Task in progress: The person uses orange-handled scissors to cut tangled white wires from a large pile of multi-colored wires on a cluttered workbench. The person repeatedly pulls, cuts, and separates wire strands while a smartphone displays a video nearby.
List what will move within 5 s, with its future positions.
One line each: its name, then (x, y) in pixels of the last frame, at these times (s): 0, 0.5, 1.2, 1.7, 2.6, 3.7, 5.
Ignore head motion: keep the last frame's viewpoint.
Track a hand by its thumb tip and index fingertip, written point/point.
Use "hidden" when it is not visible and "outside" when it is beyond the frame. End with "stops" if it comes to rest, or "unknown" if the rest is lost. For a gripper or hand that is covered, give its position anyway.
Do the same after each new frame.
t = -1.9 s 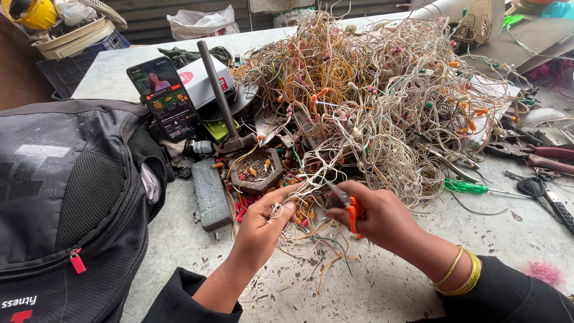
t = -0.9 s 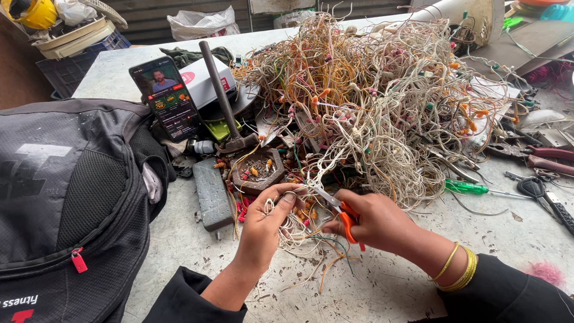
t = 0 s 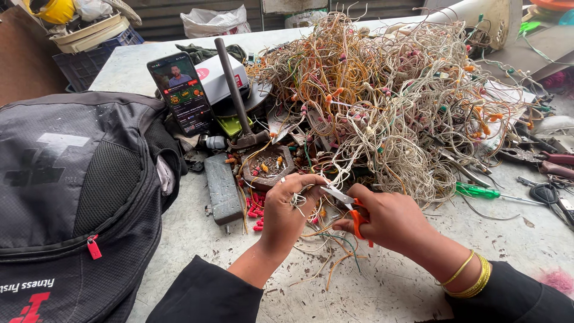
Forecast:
orange-handled scissors: (351, 204) (350, 204) (362, 190) (390, 164) (365, 227) (354, 222) (344, 217)
bundle of white wires: (303, 206) (306, 207) (295, 198) (269, 199) (309, 221) (314, 213) (309, 225)
left hand: (322, 190)/(323, 182) (325, 193)/(325, 184) (305, 187)/(306, 184) (245, 176)/(258, 175) (314, 197)/(324, 200) (335, 216)/(335, 213) (317, 205)/(323, 201)
right hand: (335, 229)/(351, 200) (335, 227)/(358, 205) (338, 209)/(354, 190) (364, 173)/(376, 139) (338, 229)/(340, 217) (340, 226)/(345, 212) (328, 245)/(352, 222)

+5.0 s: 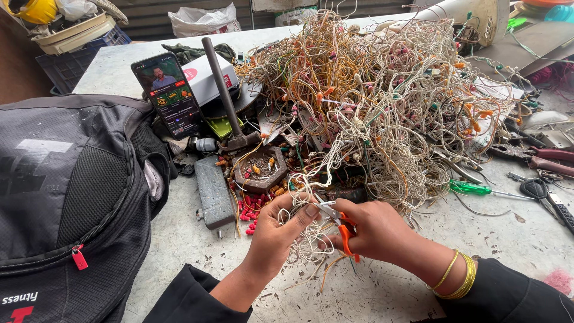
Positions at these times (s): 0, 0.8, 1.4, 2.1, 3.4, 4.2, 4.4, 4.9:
orange-handled scissors: (338, 219) (338, 220) (338, 213) (339, 214) (349, 202) (349, 212) (351, 205) (349, 207)
bundle of white wires: (303, 229) (306, 228) (296, 217) (305, 224) (271, 214) (289, 208) (288, 209) (289, 224)
left hand: (311, 208)/(317, 204) (313, 209)/(317, 205) (295, 201)/(300, 190) (300, 219)/(304, 214) (251, 200)/(251, 200) (304, 203)/(297, 179) (297, 204)/(298, 193) (293, 200)/(301, 195)
right hand: (323, 248)/(347, 224) (323, 252)/(341, 219) (325, 231)/(348, 222) (326, 249)/(352, 233) (340, 223)/(360, 214) (356, 226)/(357, 216) (346, 223)/(362, 208) (337, 230)/(359, 200)

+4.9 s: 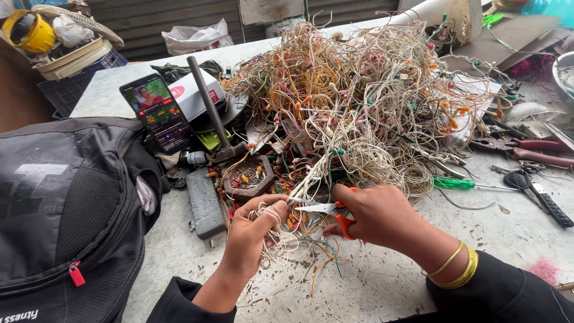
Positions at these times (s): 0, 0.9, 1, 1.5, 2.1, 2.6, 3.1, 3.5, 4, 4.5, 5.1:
orange-handled scissors: (334, 209) (331, 212) (331, 212) (331, 212) (331, 211) (340, 198) (339, 198) (345, 196) (348, 192) (342, 196) (332, 212)
bundle of white wires: (276, 229) (285, 231) (285, 231) (288, 232) (285, 232) (283, 227) (274, 221) stops
left hand: (279, 205)/(287, 200) (294, 214)/(303, 207) (298, 216)/(306, 208) (300, 216)/(308, 208) (296, 214)/(303, 207) (294, 206)/(300, 195) (275, 196)/(284, 187) (272, 197)/(280, 188) (278, 201)/(285, 193) (284, 205)/(291, 193) (294, 215)/(283, 178)
right hand: (323, 232)/(344, 202) (317, 235)/(339, 203) (317, 236)/(339, 205) (316, 235)/(342, 206) (320, 227)/(346, 214) (328, 220)/(352, 196) (334, 211)/(354, 199) (341, 210)/(365, 198) (344, 198)/(368, 196) (326, 215)/(352, 202) (326, 222)/(342, 210)

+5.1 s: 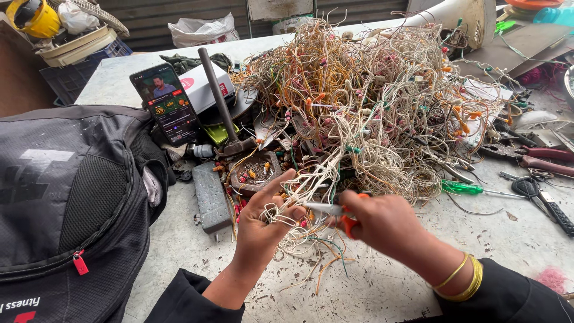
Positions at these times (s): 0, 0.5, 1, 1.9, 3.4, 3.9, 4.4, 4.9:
left hand: (303, 213)/(292, 176) (286, 197)/(292, 195) (302, 211)/(305, 194) (292, 210)/(295, 198) (288, 202)/(295, 192) (302, 215)/(309, 196) (293, 204)/(302, 201) (286, 197)/(292, 198)
right hand: (333, 222)/(350, 210) (332, 230)/(348, 214) (327, 234)/(349, 218) (330, 235)/(350, 220) (335, 219)/(348, 202) (330, 233)/(354, 220) (330, 239)/(349, 224) (336, 230)/(348, 219)

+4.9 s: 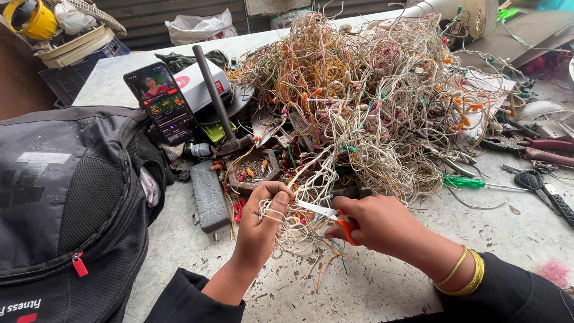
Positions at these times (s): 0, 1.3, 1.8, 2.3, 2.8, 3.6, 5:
bundle of white wires: (283, 222) (297, 228) (272, 216) (272, 218) (272, 218) (274, 220) (290, 224)
left hand: (284, 196)/(290, 197) (306, 213)/(304, 207) (259, 187)/(267, 187) (261, 187)/(270, 187) (259, 185)/(267, 187) (263, 187)/(273, 188) (305, 220)/(309, 199)
right hand: (336, 228)/(347, 217) (316, 240)/(345, 225) (324, 244)/(351, 223) (323, 245)/(354, 226) (331, 246)/(359, 226) (327, 245)/(350, 226) (322, 248)/(344, 228)

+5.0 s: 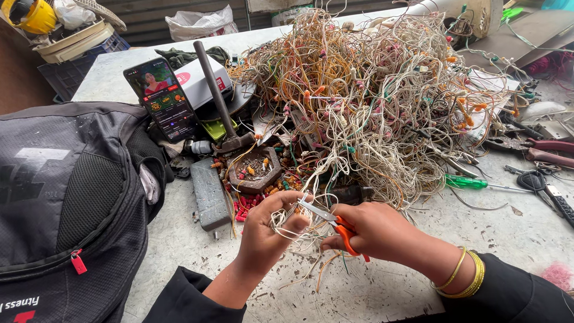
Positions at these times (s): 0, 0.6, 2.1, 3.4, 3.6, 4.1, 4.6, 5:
orange-handled scissors: (335, 222) (334, 219) (334, 219) (357, 191) (348, 199) (337, 207) (331, 233) (338, 224)
bundle of white wires: (291, 224) (296, 225) (300, 228) (274, 206) (276, 213) (287, 234) (296, 238) (293, 236)
left hand: (306, 220)/(309, 199) (319, 223)/(306, 209) (308, 213)/(307, 203) (275, 193)/(268, 165) (271, 195)/(287, 180) (296, 200)/(302, 185) (315, 216)/(318, 214) (305, 208)/(316, 206)
right hand: (323, 249)/(344, 229) (323, 239)/(344, 223) (320, 254)/(343, 224) (333, 205)/(344, 179) (351, 194)/(333, 171) (330, 217)/(323, 194) (334, 239)/(320, 217) (321, 233)/(326, 216)

